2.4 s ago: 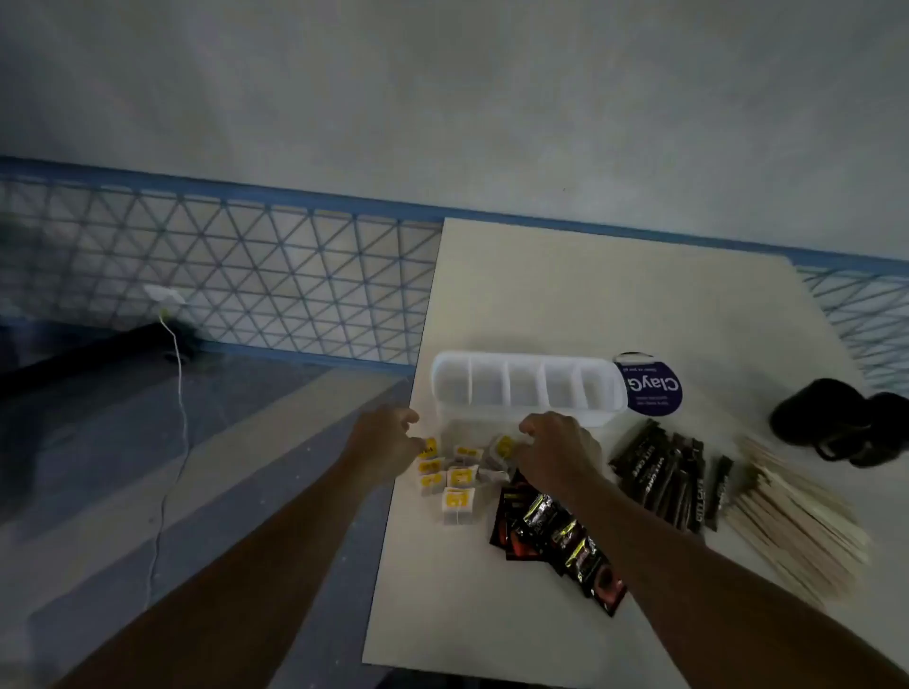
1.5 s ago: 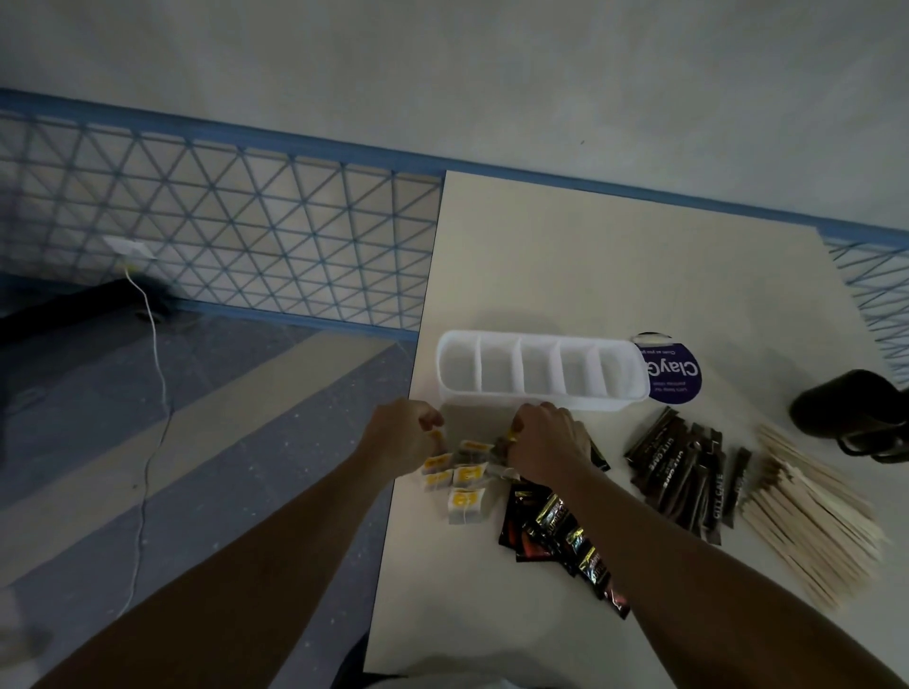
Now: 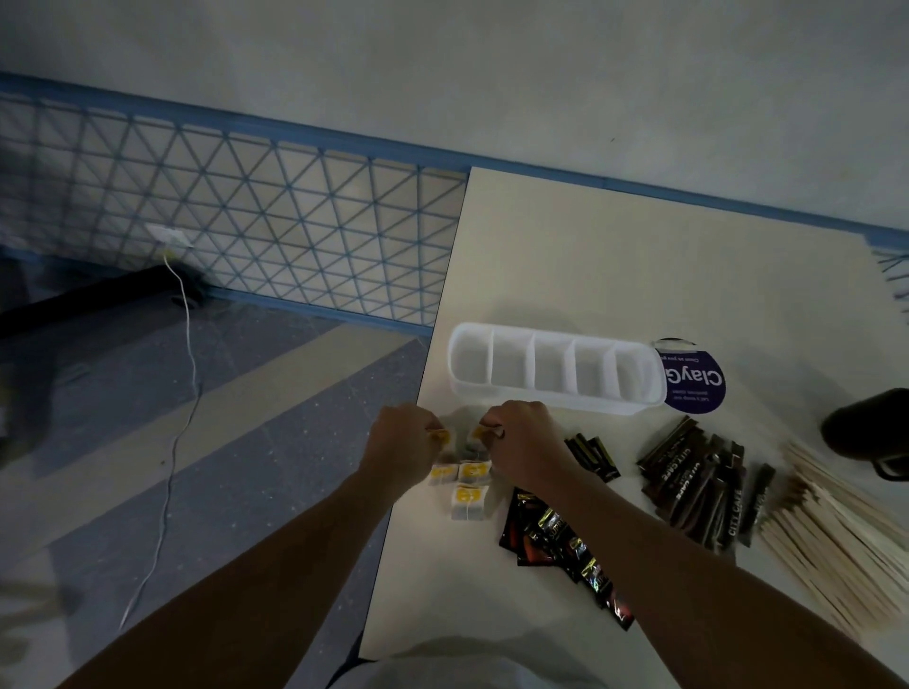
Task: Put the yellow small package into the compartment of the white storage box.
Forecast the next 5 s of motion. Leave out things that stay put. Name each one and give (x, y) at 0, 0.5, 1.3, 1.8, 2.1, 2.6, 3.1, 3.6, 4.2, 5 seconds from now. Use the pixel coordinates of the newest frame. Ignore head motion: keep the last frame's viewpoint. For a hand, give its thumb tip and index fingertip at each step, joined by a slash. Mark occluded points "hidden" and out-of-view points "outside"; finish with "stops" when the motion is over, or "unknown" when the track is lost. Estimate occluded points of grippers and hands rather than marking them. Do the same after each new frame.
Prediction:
yellow tea bag: (442, 439) (450, 388) (480, 353) (481, 357) (480, 357) (482, 352) (474, 356) stops
yellow tea bag: (483, 436) (495, 396) (504, 360) (503, 362) (502, 361) (508, 358) stops
yellow tea bag: (478, 443) (478, 443) (478, 443) (478, 443) (478, 443) (478, 443) (479, 435) (453, 433) (437, 444) (450, 456)
yellow tea bag: (507, 471) (507, 471) (507, 471) (507, 471) (507, 471) (507, 471) (508, 469) (503, 443) (481, 444) (481, 455)
left hand: (439, 432)/(439, 427) (453, 376)/(452, 373) (469, 342)/(480, 340) (469, 338)/(483, 336) (467, 345)/(480, 340) (481, 346)/(485, 337) (489, 450)/(485, 425) (447, 422)/(451, 419) (451, 444)/(440, 438) (450, 445)/(451, 448)
right hand: (490, 434)/(482, 429) (506, 390)/(495, 386) (521, 355)/(504, 345) (522, 348)/(511, 346) (522, 350)/(512, 344) (526, 354)/(518, 344) (502, 489)/(504, 455) (510, 434)/(500, 434) (472, 453)/(471, 438) (483, 457)/(476, 452)

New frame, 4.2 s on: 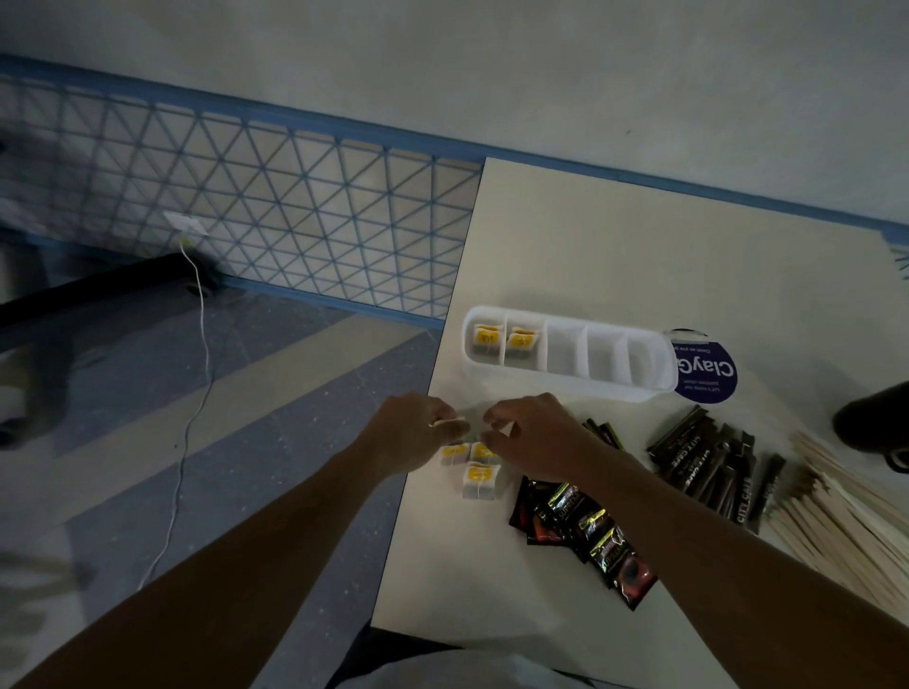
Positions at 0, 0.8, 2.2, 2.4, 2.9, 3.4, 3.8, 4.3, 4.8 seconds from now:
yellow tea bag: (450, 423) (463, 436) (496, 353) (494, 355) (492, 349) (488, 359) stops
yellow tea bag: (493, 425) (492, 436) (520, 359) (521, 360) (518, 354) (524, 360) stops
yellow tea bag: (480, 480) (480, 480) (480, 480) (480, 480) (480, 480) (480, 480) (480, 480) (482, 477) (493, 462)
left hand: (464, 422)/(453, 418) (463, 424)/(464, 429) (486, 330)/(506, 333) (487, 330)/(505, 333) (483, 327)/(496, 324) (493, 339)/(496, 321) (484, 407)/(489, 399) (483, 463)/(476, 458) (482, 470)/(475, 447)
right hand: (485, 432)/(483, 418) (495, 438)/(488, 434) (534, 351)/(515, 344) (541, 350)/(529, 350) (533, 349)/(526, 342) (535, 351)/(529, 338) (521, 414)/(513, 401) (486, 479)/(489, 450) (480, 465)/(493, 440)

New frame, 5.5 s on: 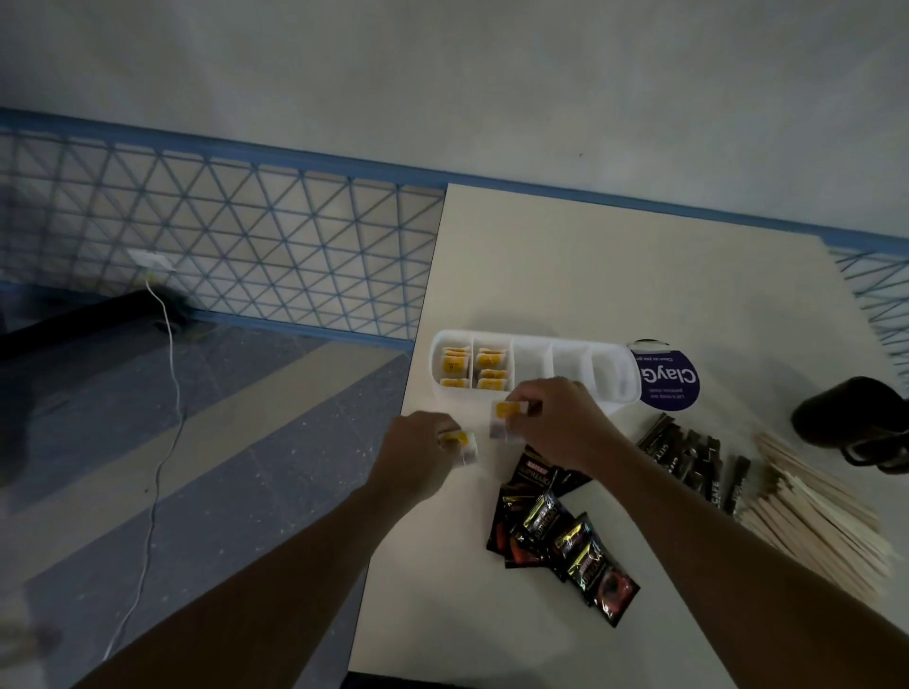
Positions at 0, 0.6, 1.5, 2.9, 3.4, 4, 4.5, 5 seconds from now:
yellow tea bag: (507, 416) (496, 364) (492, 359) (489, 360) (488, 358) (486, 358) hidden hidden
yellow tea bag: (456, 443) (452, 352) (455, 357) (461, 347) (459, 354) (456, 349) stops
left hand: (462, 439)/(458, 442) (455, 351)/(457, 343) (440, 355)/(453, 344) (460, 328)/(465, 325) (457, 343)/(463, 340) (448, 342)/(451, 334) (451, 357)/(438, 356) (447, 351)/(441, 356)
right hand: (512, 417)/(504, 414) (505, 362)/(501, 368) (512, 366)/(499, 362) (504, 368)/(495, 361) (503, 360)/(489, 355) (502, 355)/(493, 355) (461, 347)/(457, 344) (463, 349)/(464, 349)

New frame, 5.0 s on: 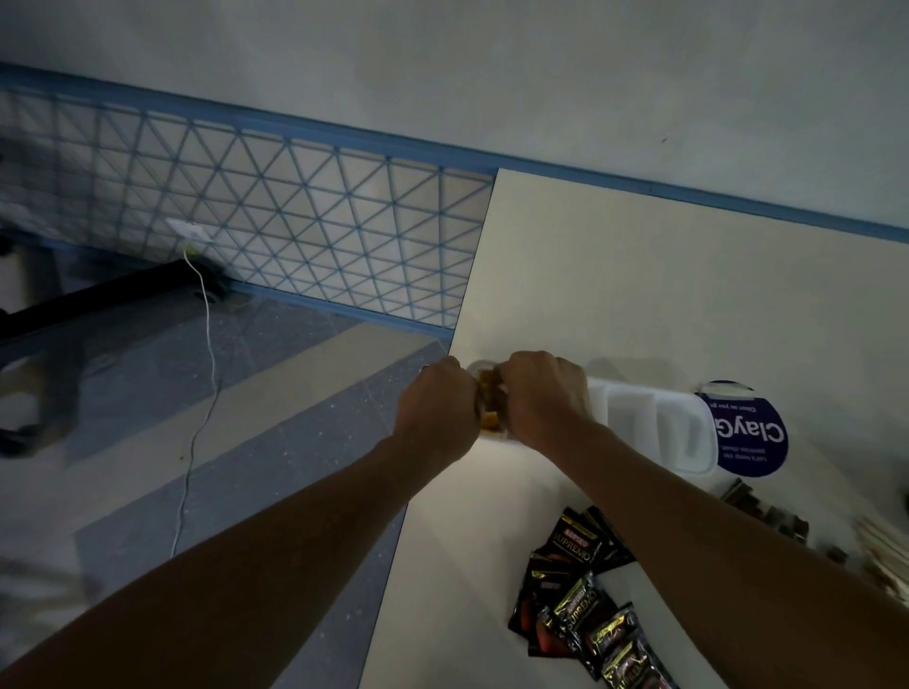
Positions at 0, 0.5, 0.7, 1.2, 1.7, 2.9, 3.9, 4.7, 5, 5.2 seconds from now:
left hand: (481, 387)/(473, 389) (482, 392)/(474, 391) (471, 399)/(476, 387) (480, 383)/(483, 378) (483, 373)/(490, 371) (488, 361)/(491, 359) (489, 367)/(486, 361) (475, 372)/(474, 365) (471, 386)/(471, 375) (468, 388)/(470, 378)
right hand: (499, 387)/(501, 385) (499, 396)/(495, 384) (509, 394)/(498, 372) (552, 388)/(543, 378) (548, 401)/(539, 376) (531, 392)/(530, 376) (494, 401)/(501, 390) (507, 404)/(501, 382) (489, 415)/(482, 400) (495, 406)/(488, 398)

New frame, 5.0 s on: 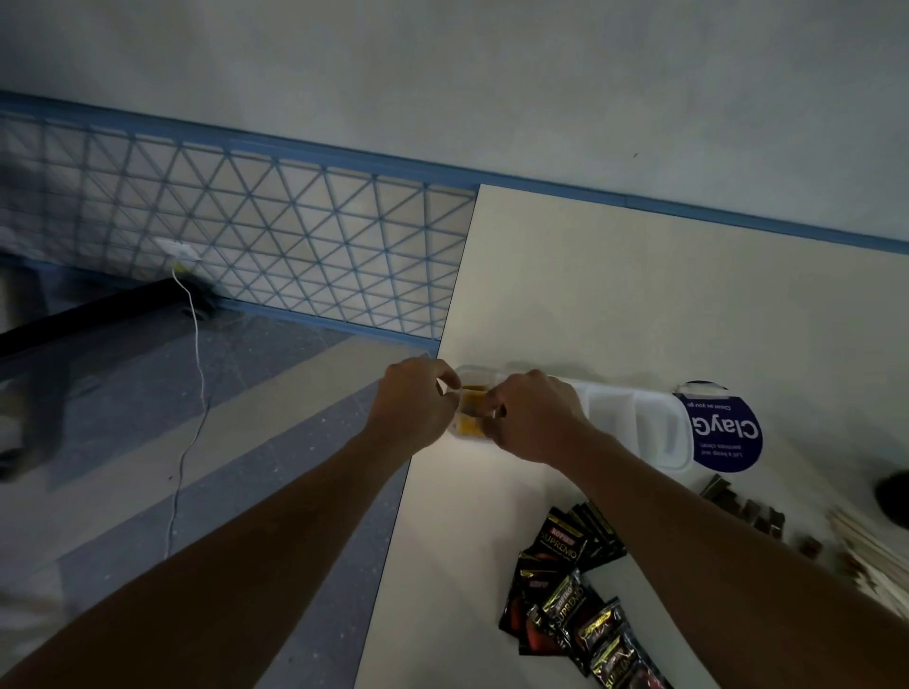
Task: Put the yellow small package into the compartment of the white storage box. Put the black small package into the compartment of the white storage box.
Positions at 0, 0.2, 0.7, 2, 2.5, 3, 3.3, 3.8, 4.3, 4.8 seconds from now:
bunch of black coffee sachets: (598, 628) (598, 628) (598, 628) (598, 628) (598, 628) (598, 628) (598, 628) (590, 627) (582, 618) (586, 620)
left hand: (457, 391)/(457, 381) (455, 394)/(456, 385) (454, 394)/(457, 381) (463, 389)/(463, 373) (510, 401)/(513, 401) (573, 526)/(574, 517) (574, 611)/(565, 554) (567, 628)/(561, 581) (576, 623)/(581, 593) (581, 629)/(587, 627)
right hand: (475, 419)/(468, 406) (481, 410)/(475, 403) (492, 412)/(484, 399) (534, 391)/(527, 383) (575, 421)/(565, 414) (618, 566)/(609, 545) (633, 683)/(623, 583) (615, 670)/(608, 570) (608, 663)/(590, 572) (603, 668)/(596, 596)

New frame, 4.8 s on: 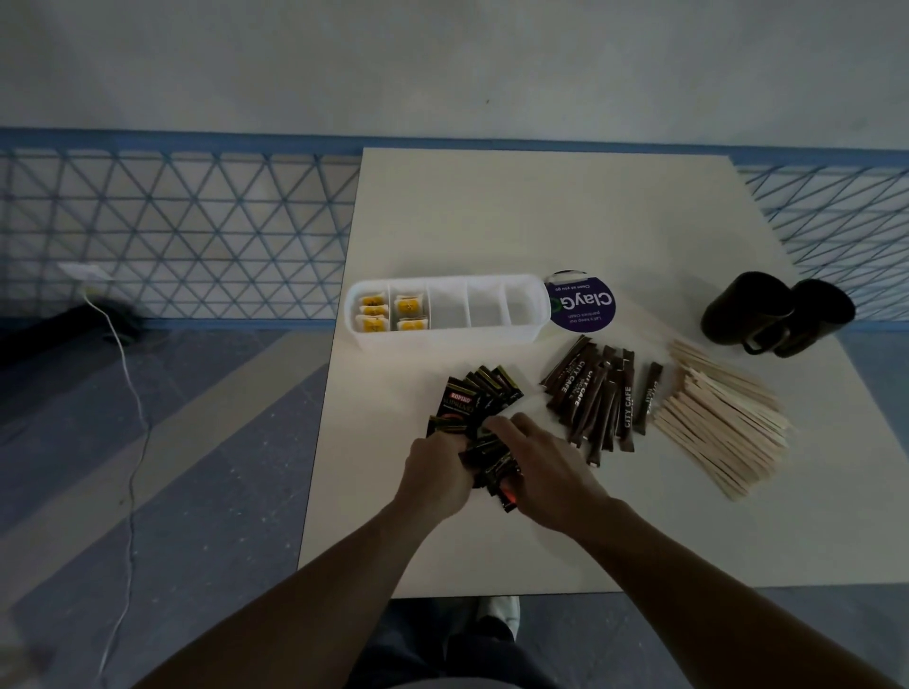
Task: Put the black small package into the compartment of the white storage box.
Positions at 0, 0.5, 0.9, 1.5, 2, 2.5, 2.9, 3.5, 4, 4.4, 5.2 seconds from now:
bunch of black coffee sachets: (493, 463) (506, 431) (482, 383) (453, 338) (456, 286) (455, 285) (441, 295) (448, 300) (448, 314) (444, 308) (444, 304)
left hand: (477, 454)/(484, 455) (496, 448)/(494, 425) (475, 405)/(482, 389) (438, 362)/(457, 342) (437, 304)/(466, 283) (428, 317)/(402, 250) (421, 339)/(403, 271) stops
right hand: (498, 477)/(484, 424) (509, 432)/(498, 413) (472, 370)/(466, 318) (459, 347)/(448, 340) (459, 308)/(449, 295) (463, 288)/(462, 284) (451, 302)/(454, 298) (457, 309)/(450, 293) (463, 306)/(446, 296) (452, 310)/(437, 265) (452, 304)/(438, 265)

